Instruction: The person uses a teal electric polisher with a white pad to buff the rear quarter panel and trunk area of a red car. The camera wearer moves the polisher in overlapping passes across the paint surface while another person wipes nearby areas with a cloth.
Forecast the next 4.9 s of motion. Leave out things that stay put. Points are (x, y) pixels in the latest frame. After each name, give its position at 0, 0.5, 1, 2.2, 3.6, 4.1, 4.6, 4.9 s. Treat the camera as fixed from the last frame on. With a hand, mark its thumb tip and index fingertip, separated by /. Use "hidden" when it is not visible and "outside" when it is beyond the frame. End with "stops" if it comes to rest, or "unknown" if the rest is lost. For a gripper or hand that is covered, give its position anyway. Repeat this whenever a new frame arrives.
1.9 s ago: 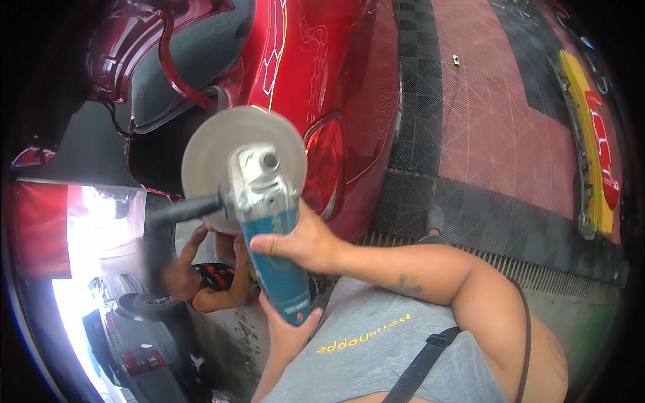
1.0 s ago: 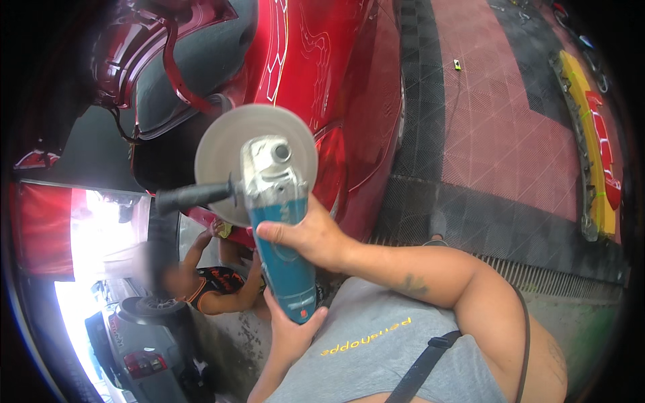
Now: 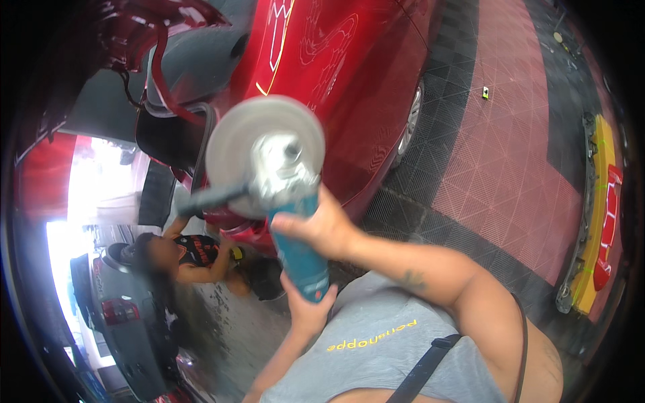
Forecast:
teal electric polisher with white pad: (285, 191) (274, 176) (237, 246) (258, 162) (262, 211) (319, 139) (247, 237) (313, 163)
left hand: (331, 287)/(289, 262) (315, 269)/(276, 237) (272, 329)/(245, 300) (300, 266)/(260, 229) (297, 308)/(258, 271) (336, 253)/(295, 203) (278, 328)/(240, 292) (322, 267)/(288, 224)
right hand: (273, 220)/(286, 181) (256, 175)/(261, 163) (219, 279)/(241, 237) (238, 169)/(248, 165) (243, 241)/(252, 209) (322, 130)/(312, 140) (230, 263)/(244, 226) (308, 163)/(304, 160)

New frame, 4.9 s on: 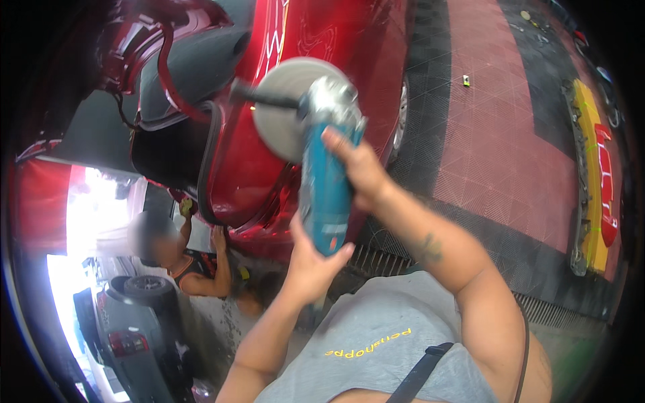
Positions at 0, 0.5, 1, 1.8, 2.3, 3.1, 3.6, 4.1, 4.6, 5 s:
teal electric polisher with white pad: (326, 139) (295, 207) (318, 183) (258, 230) (313, 100) (294, 245) (309, 222) (292, 226) (282, 257) (282, 238)
left hand: (345, 248)/(304, 209) (314, 318)/(271, 279) (325, 294)/(280, 252) (316, 321)/(273, 293) (379, 227)/(328, 181) (295, 292)/(273, 278) (306, 272)/(286, 255) (294, 274)/(275, 258) (284, 298)/(270, 283) (290, 280)/(273, 265)
right hand: (324, 133)/(316, 139) (283, 232)/(284, 208) (322, 196)/(303, 183) (249, 268)/(263, 228) (350, 139)/(346, 127) (350, 280)/(324, 217) (365, 271)/(354, 197) (344, 281)/(328, 207) (325, 311)/(316, 242) (333, 298)/(311, 225)

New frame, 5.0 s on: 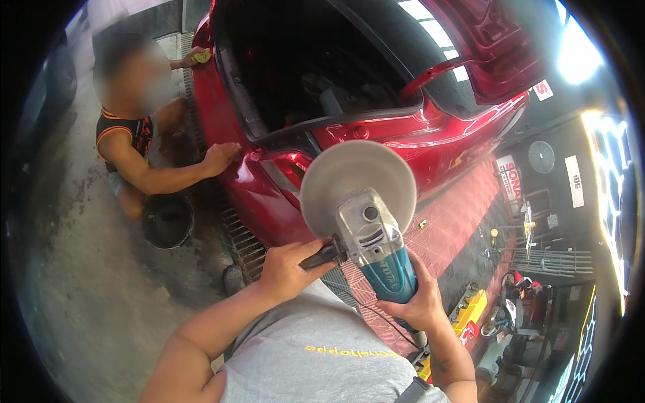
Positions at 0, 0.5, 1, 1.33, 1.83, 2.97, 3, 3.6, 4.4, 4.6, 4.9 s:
teal electric polisher with white pad: (373, 234) (342, 249) (411, 257) (379, 251) (415, 226) (403, 211) (399, 215) (279, 180) (265, 159) (280, 168) (304, 178)
left hand: (331, 266)/(326, 240) (304, 280)/(299, 252) (378, 292)/(383, 262) (345, 288)/(350, 261) (406, 244)/(423, 218) (329, 288)/(327, 222) (320, 289)/(319, 223) (182, 208)/(201, 161) (180, 190)/(194, 142) (194, 195)/(213, 146) (202, 215)/(222, 157)
right hand: (378, 307)/(403, 248) (357, 318)/(375, 260) (414, 319)/(419, 274) (376, 311)/(387, 265) (398, 284)/(396, 246) (396, 238)/(373, 220) (392, 239)/(369, 222) (244, 227)/(249, 189) (219, 210)/(236, 168) (237, 209)/(260, 171) (270, 217)/(276, 184)

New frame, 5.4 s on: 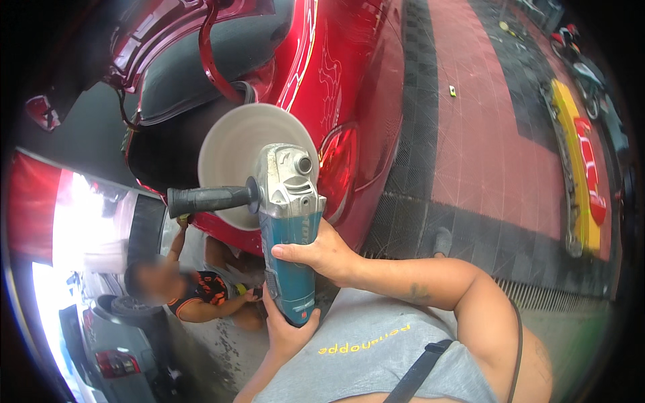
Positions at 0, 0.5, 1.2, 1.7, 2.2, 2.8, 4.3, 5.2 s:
teal electric polisher with white pad: (285, 207) (358, 65) (353, 103) (330, 91) (309, 90) (325, 33) (326, 96) (347, 117)
left hand: (317, 310)/(267, 276) (426, 151)/(366, 136) (406, 119)/(381, 116) (364, 78)/(364, 76) (332, 69)/(350, 63) (339, 20)/(355, 21) (362, 75)/(359, 70) (404, 112)/(368, 100)
right hand: (273, 250)/(274, 220) (377, 77)/(365, 87) (419, 139)/(386, 120) (474, 118)/(408, 71) (474, 92)/(401, 51) (462, 56)/(407, 17) (468, 95)/(401, 56) (416, 144)/(395, 122)

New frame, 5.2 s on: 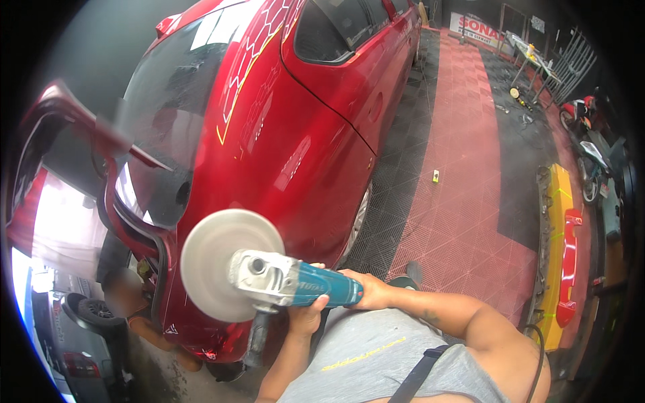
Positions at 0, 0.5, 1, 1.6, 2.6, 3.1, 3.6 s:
teal electric polisher with white pad: (277, 278) (282, 252) (252, 302) (309, 387) outside outside outside
left hand: (328, 298)/(303, 262) (325, 298)/(314, 272) (307, 329)/(278, 290) (364, 388)/(327, 363) (515, 399)/(470, 389) unknown
right hand: (344, 308)/(332, 276) (333, 324)/(328, 292) (330, 329)/(315, 300) (386, 380)/(356, 354) (504, 343)/(480, 343) (530, 322)/(527, 325) (514, 335)/(495, 360)

